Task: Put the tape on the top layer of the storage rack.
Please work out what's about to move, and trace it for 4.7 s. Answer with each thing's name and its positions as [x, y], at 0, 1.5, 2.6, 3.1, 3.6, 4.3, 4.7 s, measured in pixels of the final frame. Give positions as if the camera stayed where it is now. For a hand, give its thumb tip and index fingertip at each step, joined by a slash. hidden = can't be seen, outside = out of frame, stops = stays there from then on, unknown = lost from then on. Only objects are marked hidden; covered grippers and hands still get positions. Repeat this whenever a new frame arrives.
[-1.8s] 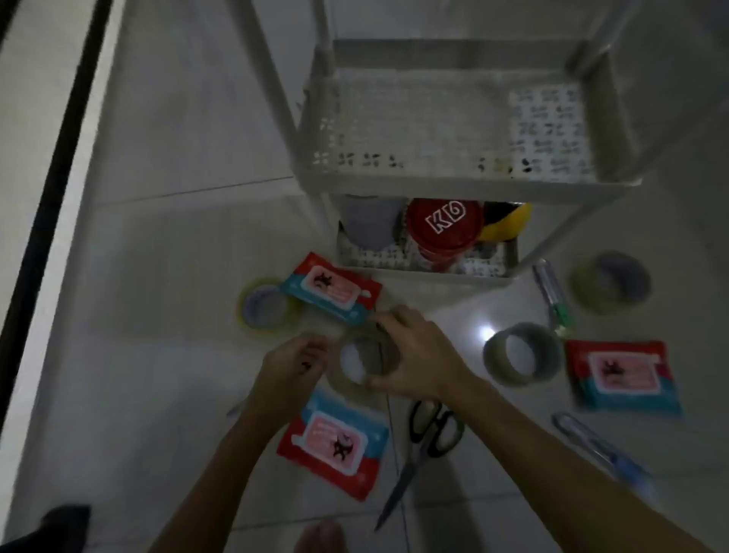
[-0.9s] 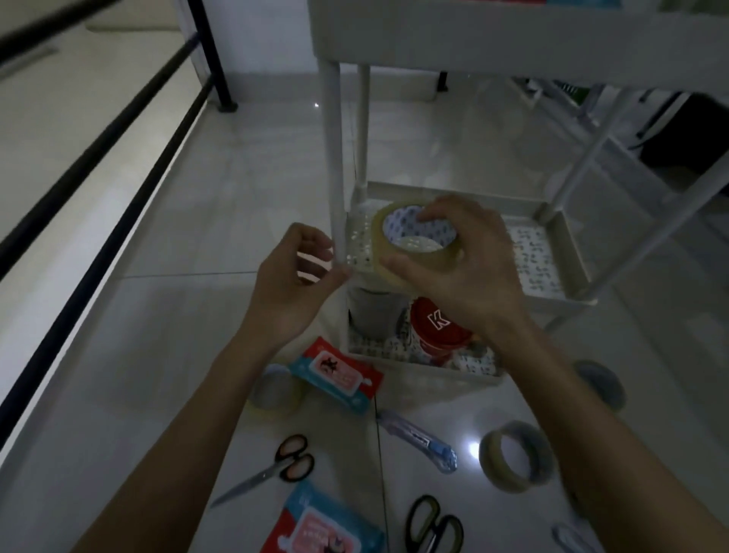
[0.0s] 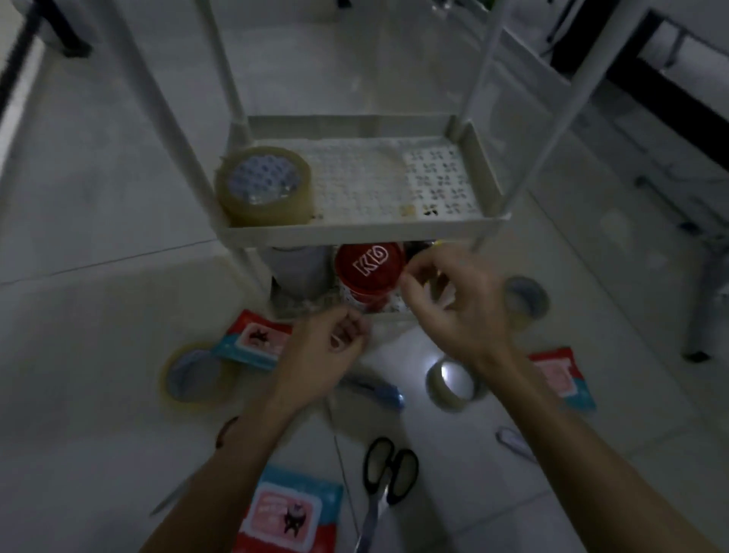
clear packing tape roll: [522, 302] [429, 272] [351, 198] stops
clear packing tape roll: [197, 376] [197, 376] hidden [198, 367] [258, 314] [352, 148] [349, 153]
left hand: [365, 337]/[370, 334] [412, 271]/[408, 240] [224, 338]/[226, 326] [230, 377]/[192, 339] [275, 282]/[286, 259] [321, 226]/[306, 173] [317, 233]/[302, 176]
right hand: [411, 273]/[412, 277] [443, 284]/[455, 272] [332, 268]/[324, 263] [301, 318]/[294, 316] [289, 335]/[272, 264] [357, 178]/[363, 153] [355, 189]/[356, 165]

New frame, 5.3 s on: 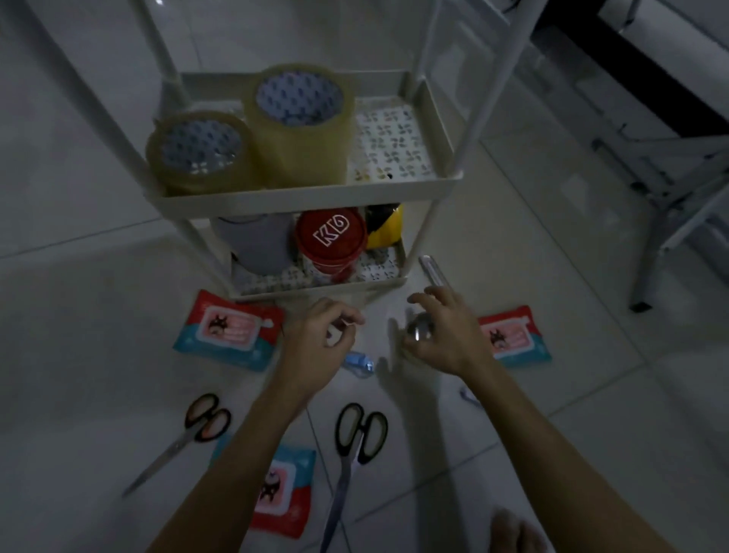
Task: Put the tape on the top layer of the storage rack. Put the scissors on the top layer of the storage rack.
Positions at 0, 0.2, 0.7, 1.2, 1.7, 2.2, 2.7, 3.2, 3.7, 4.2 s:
pale packing tape roll: [421, 334] [419, 337] [302, 287] [150, 91] [172, 116] stops
orange and black scissors: [190, 433] [190, 433] [190, 433] [190, 433] [190, 433] [190, 433] [199, 420] [273, 394] [320, 371] [331, 350]
green and black scissors: [352, 456] [352, 456] [352, 456] [352, 456] [352, 456] [352, 456] [352, 456] [350, 439] [385, 361] [370, 352]
left hand: [345, 329]/[363, 324] [347, 333]/[365, 325] [277, 263]/[276, 256] [59, 171]/[82, 173] [194, 175]/[149, 124] [170, 234]/[133, 211] [227, 418]/[210, 389] [298, 376]/[300, 363] [341, 328]/[347, 318] [361, 317]/[356, 324]
right hand: [404, 334]/[411, 299] [400, 357]/[408, 306] [279, 319]/[289, 239] [203, 134]/[204, 132] [225, 146]/[222, 160] [203, 195]/[204, 165] [306, 372]/[297, 364] [365, 446]/[352, 414] [386, 336]/[378, 346] [393, 368]/[393, 353]

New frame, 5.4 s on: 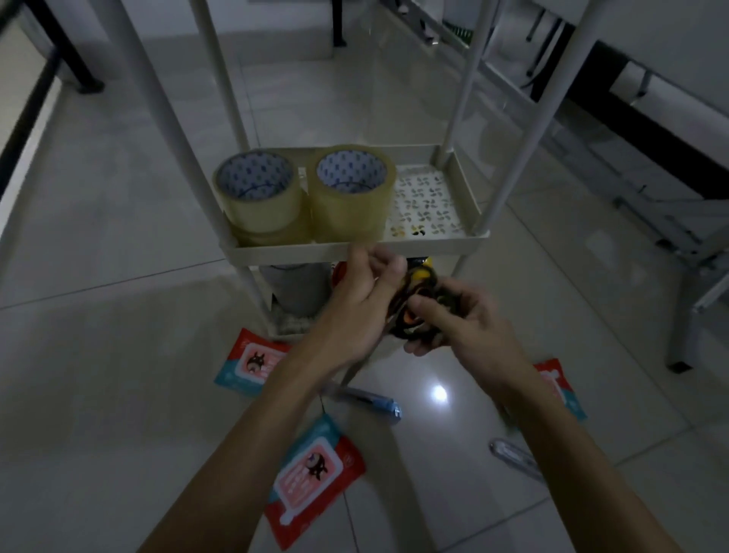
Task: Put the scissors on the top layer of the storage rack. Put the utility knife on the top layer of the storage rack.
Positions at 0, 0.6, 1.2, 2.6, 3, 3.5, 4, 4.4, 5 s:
orange and black scissors: [399, 319] [397, 92] [392, 149] [390, 169] stops
green and black scissors: [412, 320] [403, 103] [410, 155] [399, 190] stops
blue utility knife: [364, 400] [364, 400] [364, 400] [364, 400] [364, 400] [384, 399] [413, 378] [413, 363] [412, 173]
blue utility knife: [516, 458] [516, 458] [516, 458] [516, 458] [509, 455] [446, 380] [423, 372] [404, 352] [419, 169]
left hand: [398, 256]/[394, 261] [293, 124]/[294, 111] [334, 166]/[332, 151] [459, 405]/[470, 407] [439, 418]/[452, 417] [365, 417]/[385, 394] [403, 370]/[424, 359] [408, 341]/[405, 313] [377, 271]/[382, 263]
right hand: [414, 298]/[405, 293] [438, 91]/[427, 102] [398, 154]/[395, 171] [509, 425]/[503, 414] [497, 457]/[506, 450] [440, 390]/[432, 367] [417, 381]/[412, 373] [403, 378]/[409, 336] [431, 211]/[426, 172]

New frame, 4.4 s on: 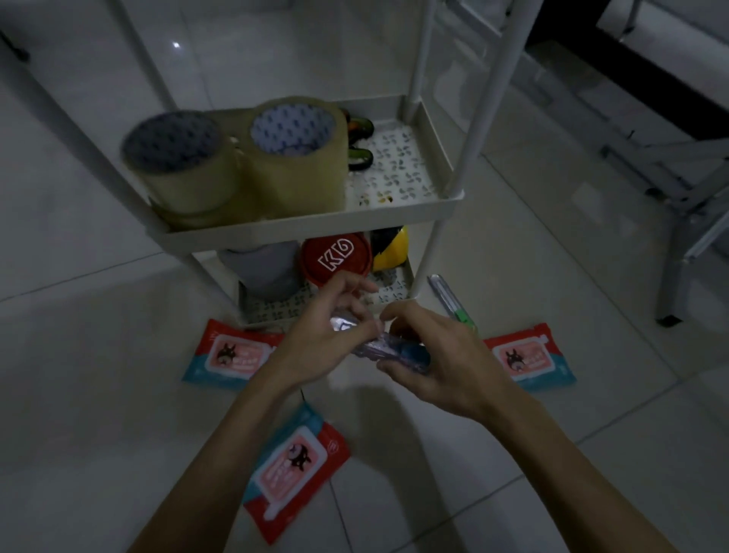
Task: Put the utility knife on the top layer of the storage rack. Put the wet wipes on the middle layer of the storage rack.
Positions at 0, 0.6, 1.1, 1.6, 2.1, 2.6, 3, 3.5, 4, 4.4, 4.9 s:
blue utility knife: [385, 349] [367, 128] [377, 137] [402, 168] stops
blue utility knife: [376, 336] [377, 123] [393, 133] [423, 163] stops
green utility knife: [451, 301] [451, 301] [451, 301] [446, 295] [446, 306] [430, 240] [373, 142] [383, 164] stops
red and teal wet wipes pack: [294, 469] [294, 469] [294, 469] [294, 469] [294, 469] [294, 469] [294, 469] [294, 469] [276, 479] [195, 470] [206, 459]
red and teal wet wipes pack: [233, 355] [233, 355] [233, 355] [233, 355] [233, 355] [233, 355] [233, 355] [233, 355] [233, 355] [227, 361] [257, 395]
left hand: [381, 323]/[376, 293] [334, 248]/[338, 239] [340, 257]/[345, 250] [401, 317]/[410, 315] [398, 326]/[409, 322] [358, 254]/[368, 254] [348, 240]/[359, 237] [324, 320]/[329, 311] [296, 466]/[281, 439] [205, 443]/[195, 431] [203, 445]/[199, 426]
right hand: [376, 364]/[381, 318] [393, 173]/[386, 126] [390, 164]/[401, 131] [455, 301]/[454, 293] [445, 323]/[455, 319] [445, 273]/[452, 272] [384, 150]/[389, 136] [372, 245]/[375, 223] [322, 361]/[323, 357] [254, 375]/[247, 339] [299, 401]/[296, 397]

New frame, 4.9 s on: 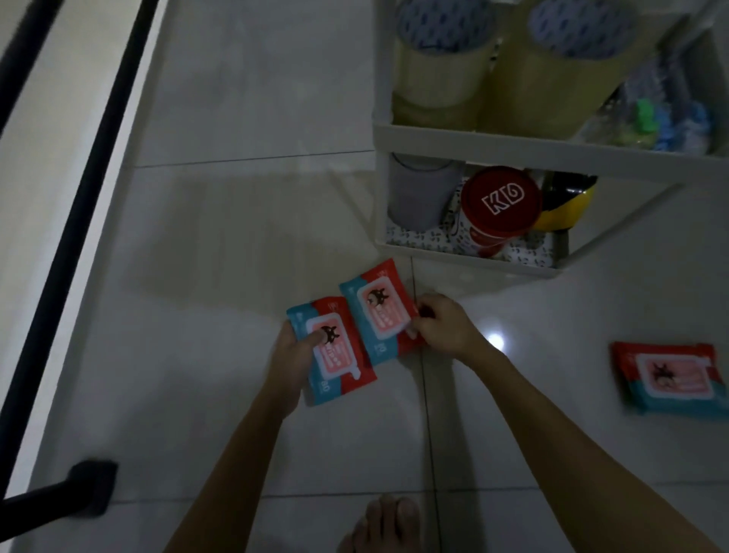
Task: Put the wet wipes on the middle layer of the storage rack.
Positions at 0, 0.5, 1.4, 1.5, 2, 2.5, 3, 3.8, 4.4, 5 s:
red and teal wet wipes pack: [331, 348] [411, 328] [543, 368] [548, 364] [535, 352] [518, 349] [545, 347] hidden hidden hidden
red and teal wet wipes pack: [383, 310] [464, 321] [567, 364] [571, 359] [554, 347] [532, 344] [559, 345] hidden hidden hidden
red and teal wet wipes pack: [670, 377] [670, 377] [670, 377] [670, 377] [609, 371] [603, 361] [560, 339] hidden hidden hidden
left hand: [326, 335]/[326, 319] [434, 305]/[431, 304] [581, 348]/[565, 330] [587, 344]/[571, 331] [572, 336]/[558, 322] [545, 331]/[535, 314] [565, 291]/[549, 279] unknown
right hand: [416, 330]/[415, 325] [481, 349]/[474, 336] [594, 371]/[593, 381] [632, 369]/[623, 379] [611, 378]/[636, 349] [618, 369]/[627, 358] [585, 337]/[598, 302] unknown

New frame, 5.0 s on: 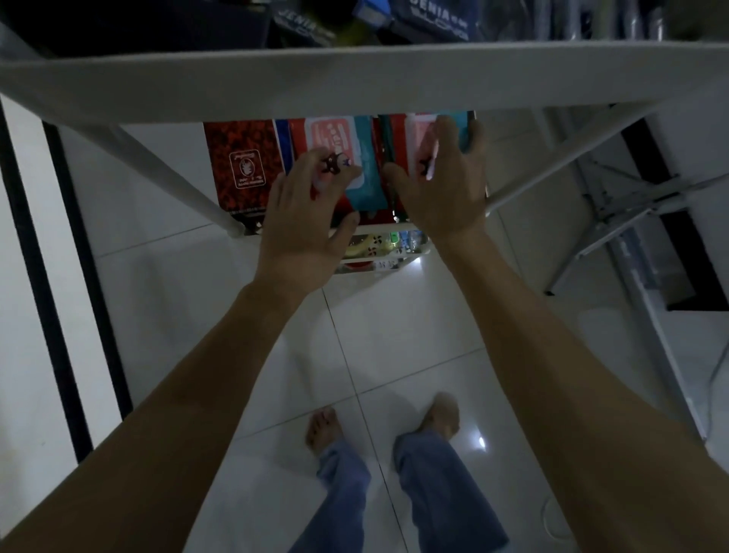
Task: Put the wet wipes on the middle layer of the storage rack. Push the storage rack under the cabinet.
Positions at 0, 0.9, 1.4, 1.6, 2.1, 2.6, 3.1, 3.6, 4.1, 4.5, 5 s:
red and teal wet wipes pack: [425, 160] [502, 136] hidden hidden hidden hidden hidden hidden hidden hidden hidden
red and teal wet wipes pack: [425, 154] [503, 129] hidden hidden hidden hidden hidden hidden hidden hidden hidden
red and teal wet wipes pack: [425, 148] [504, 117] hidden hidden hidden hidden hidden hidden hidden hidden hidden
white tiered storage rack: [353, 137] [353, 137] [354, 132] [355, 141] [392, 150] [512, 146] [513, 138] [506, 118] [515, 113] [602, 135] [658, 156]
left hand: [353, 214]/[348, 170] [190, 218]/[198, 193] outside outside outside outside outside outside outside outside outside
right hand: [385, 162]/[433, 131] [669, 120]/[627, 138] outside outside outside outside outside outside outside outside outside

